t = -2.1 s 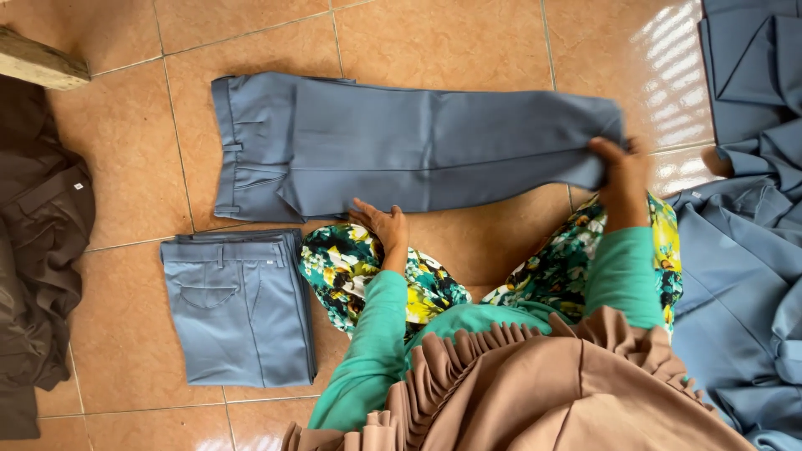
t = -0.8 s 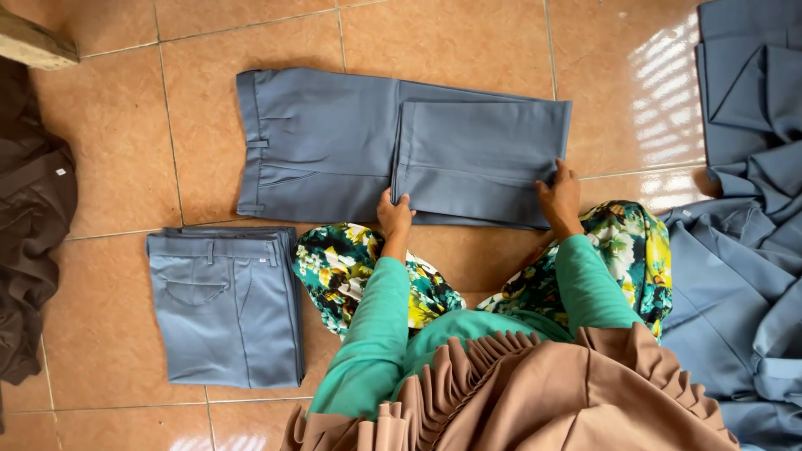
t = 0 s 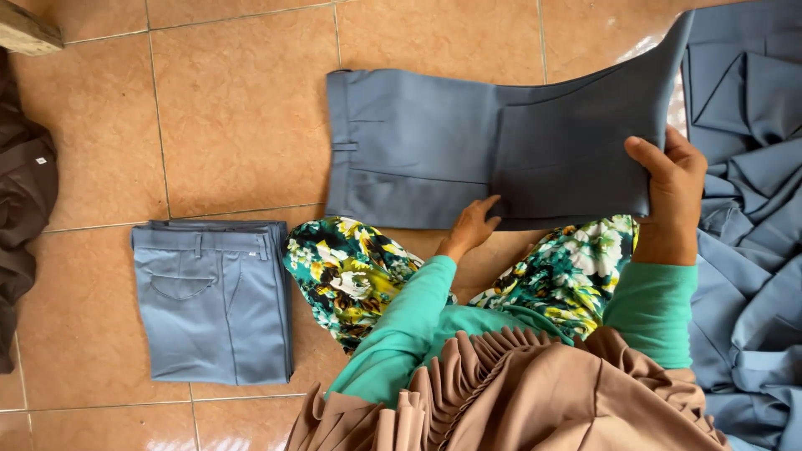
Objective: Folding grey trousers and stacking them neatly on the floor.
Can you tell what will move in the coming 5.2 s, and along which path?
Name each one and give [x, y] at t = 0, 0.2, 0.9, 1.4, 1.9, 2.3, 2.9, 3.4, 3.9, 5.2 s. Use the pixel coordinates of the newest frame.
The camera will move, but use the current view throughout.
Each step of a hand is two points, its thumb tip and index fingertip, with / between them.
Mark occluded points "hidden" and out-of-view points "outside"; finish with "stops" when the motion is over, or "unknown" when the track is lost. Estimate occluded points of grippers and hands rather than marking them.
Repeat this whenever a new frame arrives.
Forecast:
grey-blue trousers: [489, 153] [472, 155] [443, 151] [439, 166] [455, 145] [459, 157] [459, 174] [381, 159] [181, 310] [214, 304]
left hand: [496, 221]/[497, 196] [461, 184]/[467, 178] [382, 191]/[355, 176] [406, 206]/[392, 197] [489, 154]/[480, 127] [421, 221]/[395, 226] [446, 226]/[432, 225] [327, 220]/[330, 213] [221, 370]/[201, 380] [259, 378]/[224, 403]
right hand: [637, 148]/[639, 118] [526, 149]/[552, 124] [471, 243]/[474, 205] [490, 234]/[487, 195] [470, 227]/[460, 226] [474, 227]/[474, 220] [553, 164]/[550, 171] [447, 71]/[450, 62] [227, 231]/[238, 212] [278, 243]/[268, 214]

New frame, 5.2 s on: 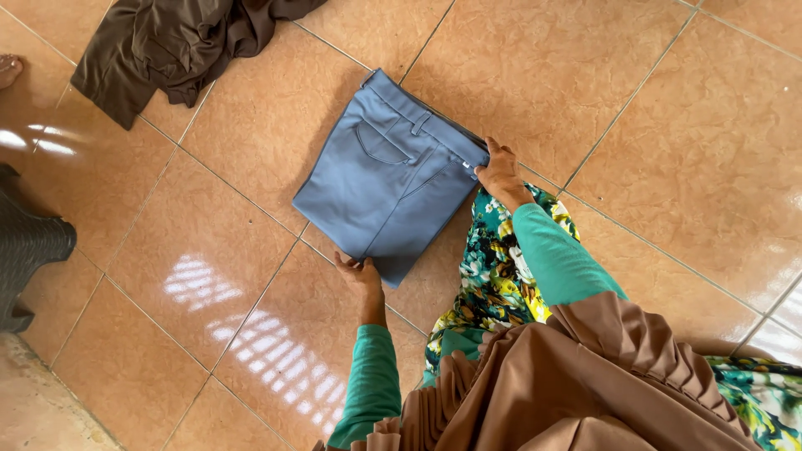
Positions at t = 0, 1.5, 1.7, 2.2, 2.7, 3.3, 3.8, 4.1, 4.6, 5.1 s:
grey-blue trousers: [388, 175] [479, 215] stops
left hand: [370, 258]/[334, 253] [624, 198]/[627, 170] [655, 239]/[659, 212] outside outside outside outside outside outside outside
right hand: [477, 169]/[489, 138] [639, 207]/[667, 179] [673, 242]/[709, 220] outside outside outside outside outside outside outside

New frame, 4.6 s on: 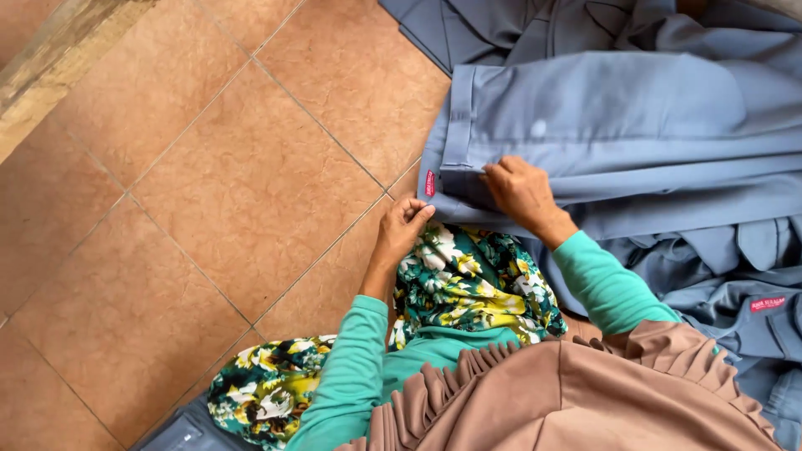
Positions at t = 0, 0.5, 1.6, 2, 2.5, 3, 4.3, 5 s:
grey-blue trousers: [627, 140] [603, 144] [504, 188] [388, 180] [322, 238] [324, 234] [247, 287] [246, 287]
left hand: [433, 208]/[427, 208] [385, 210]/[378, 214] [235, 218]/[233, 218] [184, 323]/[188, 326] [141, 450]/outside [205, 336]/[246, 319] [229, 335]/[254, 337] [233, 338]/[259, 337]
right hand: [487, 172]/[488, 171] [419, 201]/[421, 205] [405, 215]/[391, 202] [315, 254]/[300, 245] [281, 316]/[274, 313] [280, 316]/[273, 319] [356, 196]/[364, 194] [378, 226]/[378, 210]

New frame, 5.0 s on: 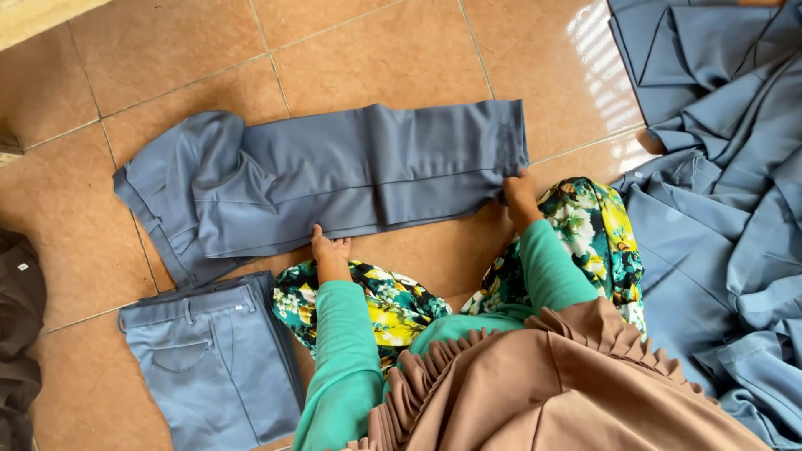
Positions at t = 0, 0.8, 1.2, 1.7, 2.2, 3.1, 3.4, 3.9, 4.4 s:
grey-blue trousers: [326, 178] [331, 173] [320, 176] [326, 181] [381, 169] [313, 202] [320, 195] [435, 169] [418, 169]
left hand: [310, 218]/[324, 230] [367, 226]/[364, 219] [350, 219]/[347, 218] [365, 239]/[360, 223] [426, 238]/[436, 201] [327, 235]/[311, 224] [335, 243]/[327, 224] [456, 223]/[452, 205] [367, 217]/[361, 217]
right hand: [503, 183]/[505, 169] [496, 136]/[510, 127] [510, 154]/[515, 146] [503, 156]/[517, 140] [615, 120]/[610, 103] [455, 187]/[467, 162] [463, 192]/[466, 178] [534, 149]/[525, 127] [424, 214]/[429, 188]

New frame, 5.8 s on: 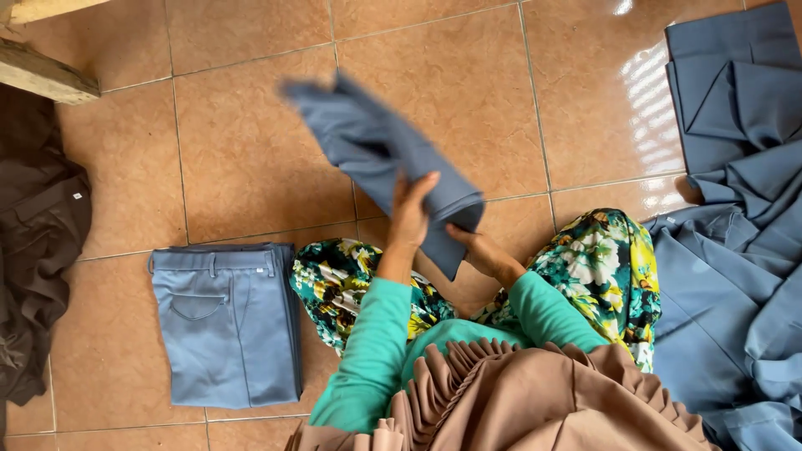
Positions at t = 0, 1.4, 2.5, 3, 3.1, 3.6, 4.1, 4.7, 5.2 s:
grey-blue trousers: [391, 163] [459, 180] [458, 170] [447, 181] [424, 182] [198, 349] [229, 351] stops
left hand: [439, 174]/[421, 158] [438, 241]/[430, 243] [443, 223]/[433, 229] [400, 229]/[402, 222] [359, 235]/[362, 227] [215, 436]/[189, 445] [258, 425]/[241, 444] [257, 338]/[221, 336] [264, 308]/[234, 305]
right hand: [444, 225]/[452, 217] [475, 133]/[456, 120] [517, 207]/[527, 212] [522, 133]/[522, 134] [483, 112]/[482, 110] [226, 273]/[242, 255] [261, 298]/[265, 275] [272, 331]/[244, 315] [286, 302]/[256, 285]

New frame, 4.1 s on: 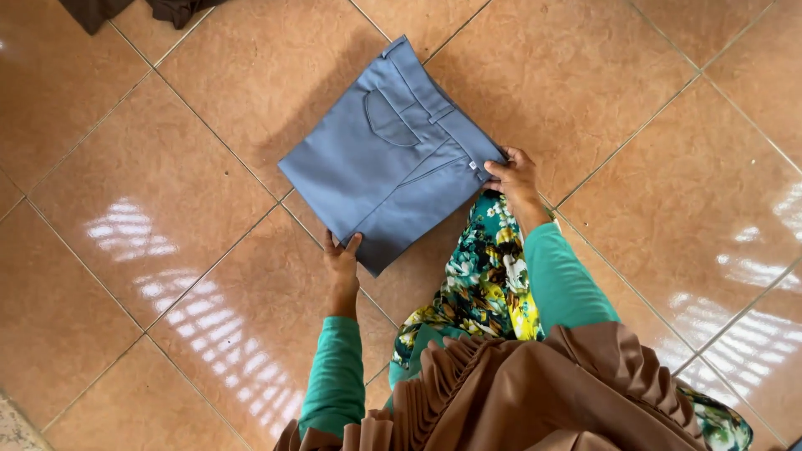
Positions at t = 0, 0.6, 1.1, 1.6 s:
left hand: [358, 232]/[326, 225] [451, 185]/[443, 154] [490, 175]/[484, 147] [555, 193]/[558, 161]
right hand: [486, 161]/[501, 147] [460, 193]/[462, 157] [496, 188]/[505, 151] [567, 205]/[591, 180]

